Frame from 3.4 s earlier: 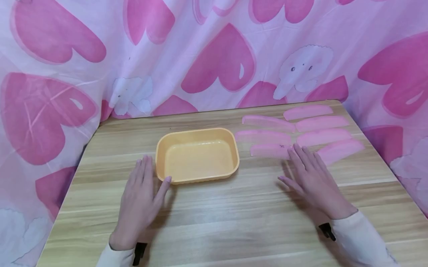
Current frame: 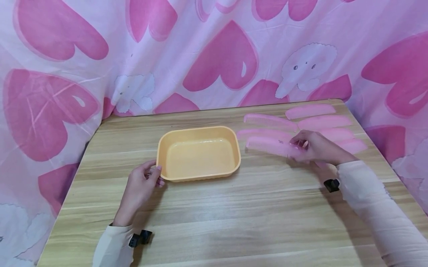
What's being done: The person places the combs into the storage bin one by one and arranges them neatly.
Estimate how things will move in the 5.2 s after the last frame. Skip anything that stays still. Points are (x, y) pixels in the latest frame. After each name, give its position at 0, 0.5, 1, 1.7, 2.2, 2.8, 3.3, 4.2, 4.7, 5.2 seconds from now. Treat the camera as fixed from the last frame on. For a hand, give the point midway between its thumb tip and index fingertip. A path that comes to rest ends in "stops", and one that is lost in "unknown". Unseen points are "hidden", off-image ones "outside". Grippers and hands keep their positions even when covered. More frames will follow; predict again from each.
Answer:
pink plastic comb: (274, 147) (263, 138) (239, 135) (209, 141) (199, 146) (197, 155) (197, 158) stops
right hand: (293, 152) (282, 143) (260, 140) (230, 144) (219, 148) (214, 156) (213, 159) (217, 146) (241, 134) (267, 134)

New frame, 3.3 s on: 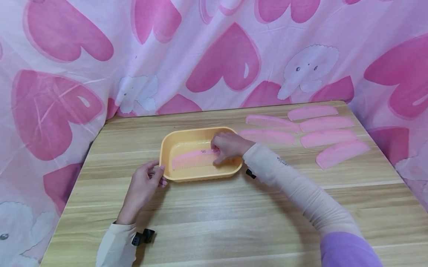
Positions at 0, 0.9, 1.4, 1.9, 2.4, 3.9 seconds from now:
right hand: (215, 160) (219, 146) (244, 134) (269, 134) (279, 136) (278, 140)

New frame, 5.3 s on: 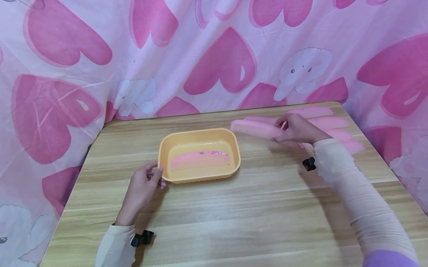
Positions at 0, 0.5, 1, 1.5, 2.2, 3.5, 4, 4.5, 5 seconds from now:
pink plastic comb: (259, 130) (243, 129) (221, 135) (205, 144) (205, 156) (207, 159) stops
left hand: (161, 166) (161, 167) (163, 165) (164, 165) (168, 166) stops
right hand: (275, 134) (260, 133) (239, 139) (224, 145) (220, 155) (219, 151) (239, 131) (264, 127) (277, 127)

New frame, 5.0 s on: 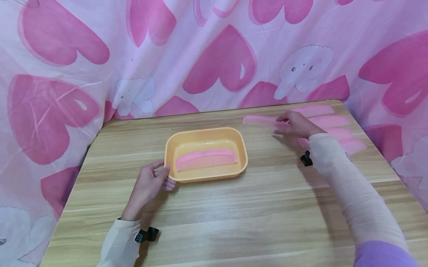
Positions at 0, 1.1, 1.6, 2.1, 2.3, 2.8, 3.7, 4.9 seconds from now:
pink plastic comb: (268, 122) (268, 122) (267, 124) (267, 126) (267, 127) (267, 128) (254, 123) (213, 145)
right hand: (277, 126) (280, 127) (280, 130) (280, 133) (281, 134) (281, 135) (271, 129) (231, 145)

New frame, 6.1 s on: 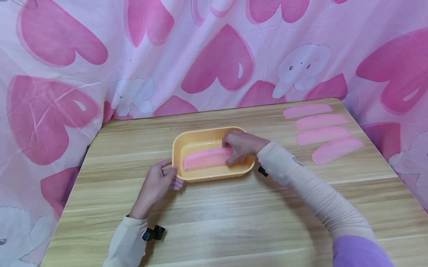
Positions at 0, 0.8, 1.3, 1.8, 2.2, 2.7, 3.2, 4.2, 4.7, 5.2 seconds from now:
pink plastic comb: (337, 150) (337, 150) (337, 150) (337, 150) (337, 150) (334, 151) (331, 153) (310, 155) (296, 158) (288, 161)
right hand: (227, 158) (242, 142) (281, 134) (317, 139) (336, 144) (344, 147) (341, 149) (322, 154) (307, 157) (297, 159)

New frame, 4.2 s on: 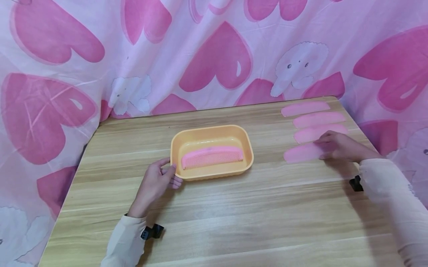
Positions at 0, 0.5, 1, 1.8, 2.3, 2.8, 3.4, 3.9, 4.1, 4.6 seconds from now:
pink plastic comb: (309, 151) (295, 153) (286, 157) (284, 155) (282, 153) (284, 143) (271, 133) (247, 133) (236, 133) (217, 139)
right hand: (320, 152) (305, 155) (296, 157) (293, 156) (292, 156) (298, 146) (286, 135) (261, 134) (252, 134) (231, 140)

